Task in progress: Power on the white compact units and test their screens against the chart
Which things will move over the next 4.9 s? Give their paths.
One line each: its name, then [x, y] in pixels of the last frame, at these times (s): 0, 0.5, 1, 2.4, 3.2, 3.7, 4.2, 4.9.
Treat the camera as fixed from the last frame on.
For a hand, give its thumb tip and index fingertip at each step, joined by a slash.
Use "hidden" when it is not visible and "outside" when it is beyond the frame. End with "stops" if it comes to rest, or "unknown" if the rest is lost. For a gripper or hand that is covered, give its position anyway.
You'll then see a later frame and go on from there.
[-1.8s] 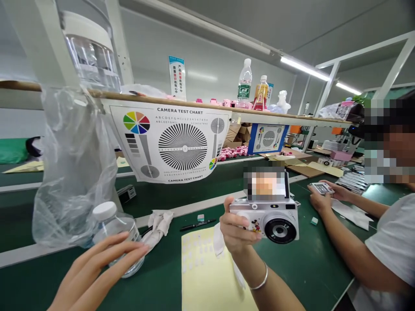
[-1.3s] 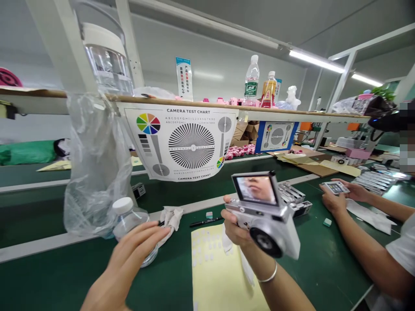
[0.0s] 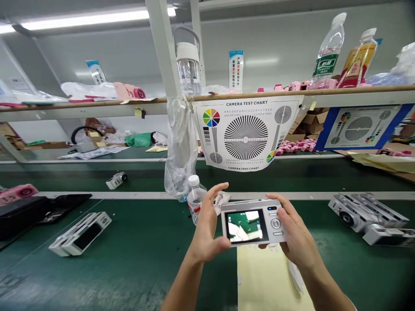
white compact camera with Mickey print: [253, 224] [294, 264] hidden hidden hidden hidden outside [252, 226]
left hand: [225, 246]/[225, 187] [266, 288]/[257, 223] unknown
right hand: [275, 203]/[265, 195] [346, 237]/[328, 217] unknown

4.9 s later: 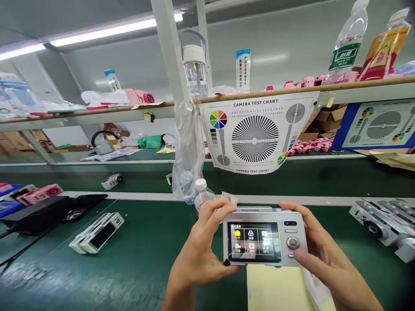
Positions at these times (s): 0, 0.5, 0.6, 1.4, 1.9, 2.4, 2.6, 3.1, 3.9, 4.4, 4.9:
white compact camera with Mickey print: [265, 238] [269, 246] [271, 248] [278, 254] [279, 257] [280, 258] [280, 259] [281, 258] [281, 251] [279, 250] [275, 251]
left hand: [244, 255]/[239, 207] [247, 263]/[239, 210] [248, 269]/[236, 211] [259, 281]/[244, 216] [263, 293]/[245, 217] [266, 309]/[242, 215] [265, 310]/[242, 219] [267, 310]/[243, 220] [268, 295]/[246, 217] [267, 294]/[245, 215] [262, 300]/[241, 210]
right hand: [290, 241]/[280, 206] [302, 242]/[288, 212] [303, 244]/[290, 214] [307, 249]/[299, 217] [309, 250]/[298, 215] [318, 264]/[299, 211] [316, 264]/[300, 210] [312, 253]/[300, 210] [305, 243]/[295, 210] [304, 242]/[292, 208] [306, 266]/[289, 202]

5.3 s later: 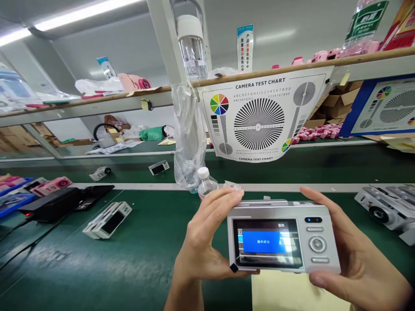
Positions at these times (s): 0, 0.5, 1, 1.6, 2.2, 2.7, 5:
white compact camera with Mickey print: [283, 238] [284, 240] [284, 241] [282, 239] [282, 231] [279, 252] [280, 252]
left hand: [270, 288]/[246, 197] [269, 288]/[245, 198] [268, 288]/[243, 200] [270, 282]/[246, 203] [249, 236]/[246, 196] [264, 251]/[270, 204] [299, 282]/[268, 207]
right hand: [305, 260]/[295, 190] [306, 262]/[298, 193] [306, 265]/[300, 193] [307, 263]/[305, 193] [304, 254]/[306, 191] [279, 274]/[303, 210] unknown

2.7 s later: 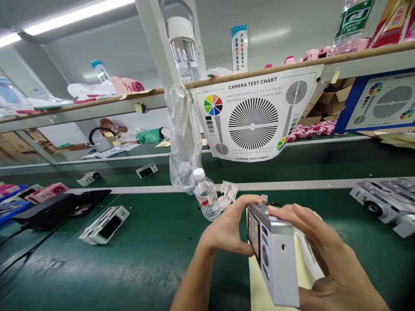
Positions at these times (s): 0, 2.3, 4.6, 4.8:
white compact camera with Mickey print: [272, 251] [270, 250] [262, 251] [257, 246]
left hand: [260, 249]/[264, 203] [290, 279]/[257, 207] outside/[276, 229] outside/[264, 213]

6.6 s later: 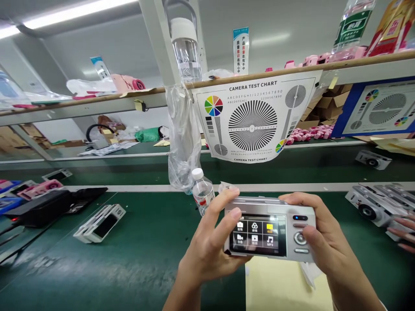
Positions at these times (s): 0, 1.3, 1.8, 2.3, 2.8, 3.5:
white compact camera with Mickey print: [270, 230] [270, 230] [265, 217] [261, 216] [258, 216] [235, 190]
left hand: [254, 245]/[239, 215] [262, 257]/[232, 190] [264, 247]/[237, 198] [267, 242]/[238, 200] [260, 238]/[234, 200] [246, 196]/[228, 177]
right hand: [299, 223]/[284, 204] [323, 237]/[286, 191] [296, 227]/[284, 181] [295, 226]/[282, 181] [288, 225]/[278, 182] [261, 185]/[257, 189]

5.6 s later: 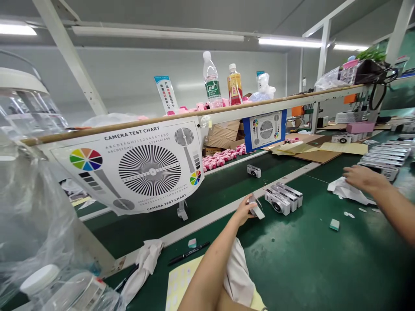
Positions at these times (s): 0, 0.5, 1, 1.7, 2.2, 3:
white compact camera: [256, 207] [168, 272] hidden hidden outside hidden
small black memory card: hidden hidden outside [148, 277] outside outside
left hand: [256, 198]/[256, 197] [172, 235]/[198, 227] unknown

